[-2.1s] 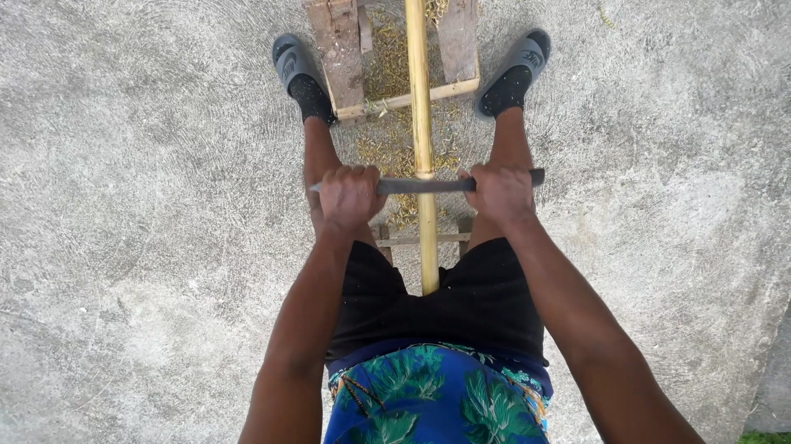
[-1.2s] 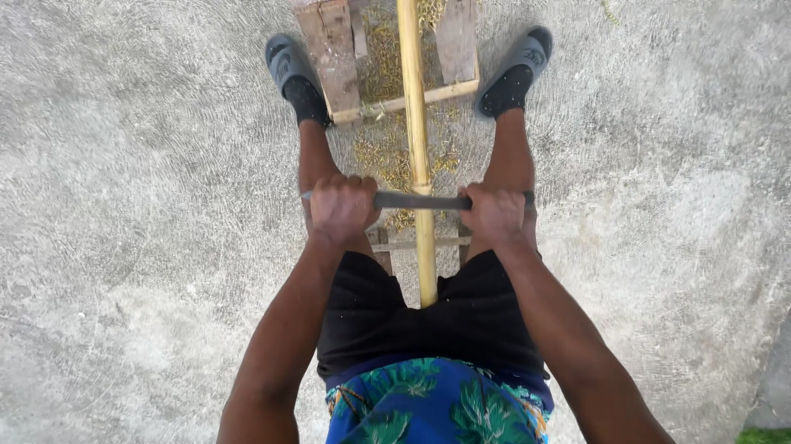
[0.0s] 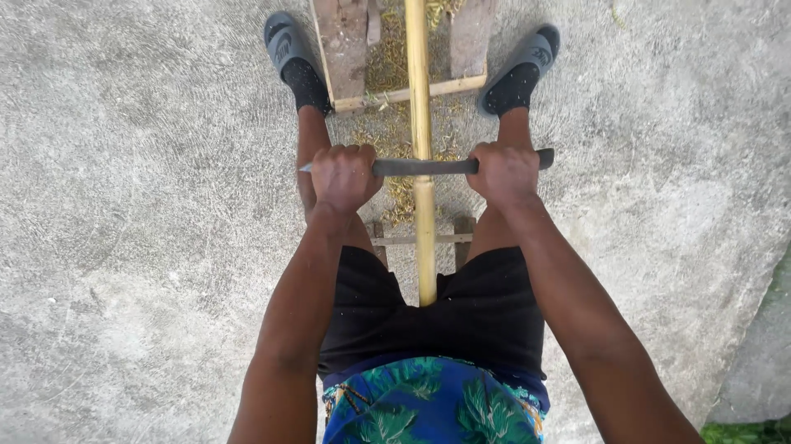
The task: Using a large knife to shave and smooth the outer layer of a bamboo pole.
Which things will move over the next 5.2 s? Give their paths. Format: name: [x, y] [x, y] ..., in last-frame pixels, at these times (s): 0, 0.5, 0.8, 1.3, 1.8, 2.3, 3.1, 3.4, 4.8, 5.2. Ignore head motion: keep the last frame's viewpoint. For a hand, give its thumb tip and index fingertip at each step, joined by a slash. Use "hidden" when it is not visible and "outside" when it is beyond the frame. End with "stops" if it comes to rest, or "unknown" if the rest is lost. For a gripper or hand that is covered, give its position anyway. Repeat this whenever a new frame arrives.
large machete knife: [426, 168] [429, 171] [431, 186] [433, 183] [433, 202] [429, 143] [431, 151] [440, 187] [437, 191] [441, 157]
left hand: [376, 164]/[364, 176] [381, 163]/[370, 178] [382, 175]/[371, 186] [382, 173]/[372, 180] [384, 190]/[374, 195] [374, 132]/[367, 134] [387, 132]/[371, 151] [396, 166]/[385, 177] [395, 199]/[380, 166] [390, 154]/[378, 166]
right hand: [472, 168]/[475, 170] [478, 176]/[480, 177] [481, 186]/[484, 187] [480, 187]/[481, 185] [476, 194]/[480, 196] [475, 137]/[480, 136] [477, 154]/[480, 156] [480, 187]/[478, 184] [484, 199]/[493, 198] [489, 168]/[496, 171]

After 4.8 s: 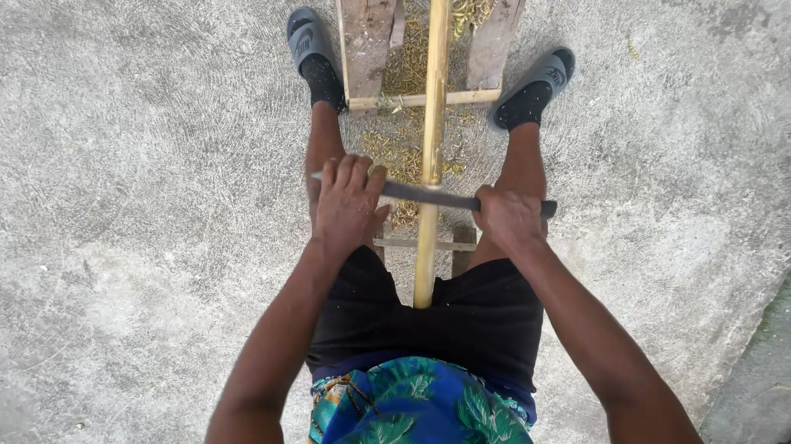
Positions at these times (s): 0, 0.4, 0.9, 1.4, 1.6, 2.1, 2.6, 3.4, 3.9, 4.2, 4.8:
large machete knife: [431, 196] [439, 161] [433, 201] [436, 180] [436, 137] [435, 197] [441, 94] [435, 148] [447, 54] [448, 62] [443, 167]
left hand: [388, 201]/[375, 165] [387, 153]/[373, 164] [382, 175]/[371, 181] [379, 156]/[371, 163] [378, 132]/[371, 133] [382, 181]/[371, 183] [377, 82]/[367, 91] [377, 141]/[369, 145] [377, 50]/[372, 50] [375, 53]/[369, 58] [385, 161]/[377, 166]
right hand: [479, 209]/[487, 209] [486, 178]/[494, 181] [482, 202]/[487, 198] [483, 182]/[488, 181] [484, 152]/[492, 150] [478, 204]/[491, 206] [489, 96]/[500, 95] [484, 157]/[491, 154] [503, 67]/[513, 64] [503, 72]/[512, 71] [490, 172]/[500, 175]

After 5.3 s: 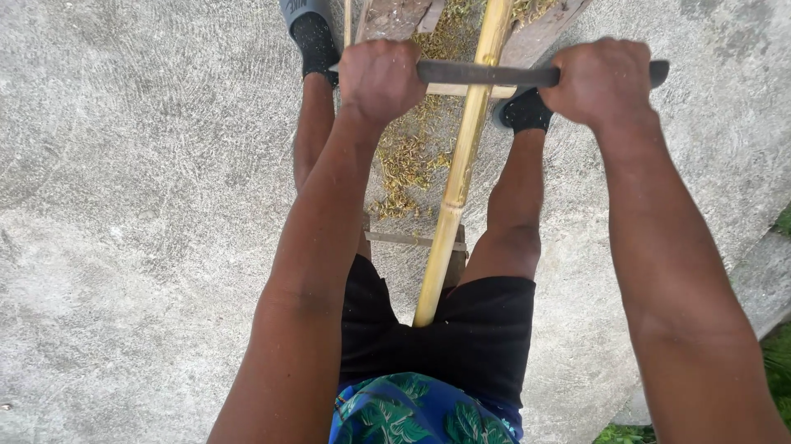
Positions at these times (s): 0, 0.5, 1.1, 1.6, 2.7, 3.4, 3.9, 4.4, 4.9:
large machete knife: [492, 75] [472, 146] [463, 146] [484, 58] [480, 58] [443, 266] [464, 168] [451, 231] [458, 134]
left hand: [408, 62]/[405, 70] [407, 128]/[398, 137] [400, 124]/[391, 129] [415, 38]/[413, 36] [408, 33]/[409, 30] [389, 257]/[383, 256] [406, 148]/[394, 153] [407, 212]/[395, 216] [446, 197]/[435, 157]
right hand: [549, 88]/[557, 83] [522, 159]/[528, 160] [504, 163]/[509, 159] [532, 80]/[539, 83] [528, 78]/[534, 79] [483, 277]/[490, 270] [503, 186]/[505, 184] [490, 237]/[490, 232] [505, 169]/[510, 173]

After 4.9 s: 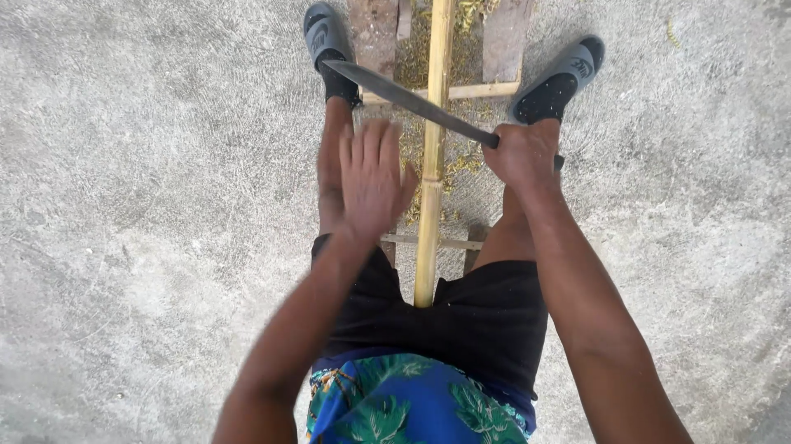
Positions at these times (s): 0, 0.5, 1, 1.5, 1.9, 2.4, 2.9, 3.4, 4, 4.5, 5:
large machete knife: [439, 116] [445, 128] [418, 212] [425, 192] [428, 152] [432, 212] [433, 158] [437, 197] [450, 80] [422, 245] [437, 175]
left hand: [410, 170]/[394, 132] [456, 241]/[446, 236] [374, 200]/[362, 173] [374, 199]/[357, 195] [372, 151]/[355, 151] [375, 193]/[362, 198] [376, 150]/[360, 162] [375, 189]/[363, 191] [377, 84]/[369, 82] [360, 222]/[353, 225] [378, 158]/[364, 160]
right hand: [487, 147]/[494, 151] [487, 160]/[504, 152] [473, 215]/[488, 223] [480, 212]/[490, 210] [488, 167]/[502, 166] [494, 211]/[504, 215] [501, 169]/[514, 173] [497, 200]/[510, 205] [523, 97]/[533, 95] [478, 237]/[484, 240] [495, 183]/[502, 182]

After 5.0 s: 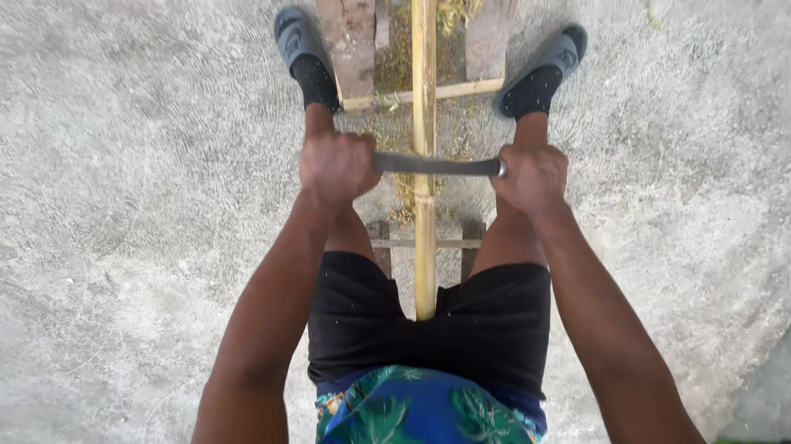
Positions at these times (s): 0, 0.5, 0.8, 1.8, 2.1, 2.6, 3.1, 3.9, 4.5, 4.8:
large machete knife: [436, 166] [436, 133] [432, 205] [434, 154] [432, 181] [419, 132] [421, 142] [426, 220] [426, 121] [429, 179]
left hand: [374, 155]/[360, 158] [369, 133]/[356, 134] [372, 195]/[360, 200] [370, 141]/[357, 147] [375, 170]/[357, 176] [358, 125]/[348, 125] [357, 122]/[349, 124] [371, 190]/[359, 188] [361, 125]/[349, 121] [366, 171]/[354, 175]
right hand: [496, 168]/[503, 166] [498, 138]/[508, 145] [487, 205]/[493, 205] [488, 157]/[498, 165] [482, 185]/[486, 187] [474, 154]/[484, 164] [470, 159]/[481, 168] [467, 218]/[476, 219] [490, 135]/[498, 136] [489, 180]/[501, 185]

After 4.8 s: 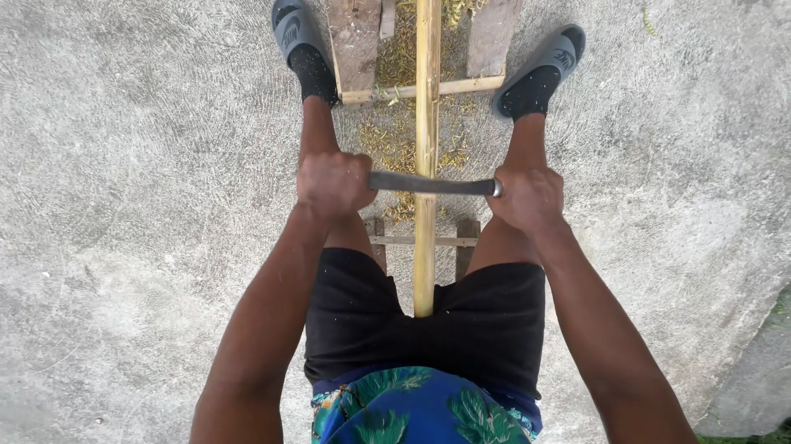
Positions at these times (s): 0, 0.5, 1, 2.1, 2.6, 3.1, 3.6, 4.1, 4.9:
large machete knife: [430, 185] [429, 129] [435, 83] [433, 153] [441, 140] [446, 132] [440, 180] [447, 111] [462, 104]
left hand: [369, 175]/[356, 179] [363, 124]/[347, 123] [365, 92]/[351, 95] [367, 168]/[358, 160] [374, 142]/[365, 139] [377, 136]/[364, 137] [380, 182]/[364, 175] [386, 110]/[366, 113] [388, 112]/[373, 118]
right hand: [489, 187]/[501, 192] [493, 133]/[507, 134] [508, 102]/[519, 100] [498, 160]/[512, 164] [499, 147]/[513, 150] [508, 135]/[518, 137] [497, 182]/[504, 185] [510, 112]/[519, 118] [529, 102]/[536, 106]

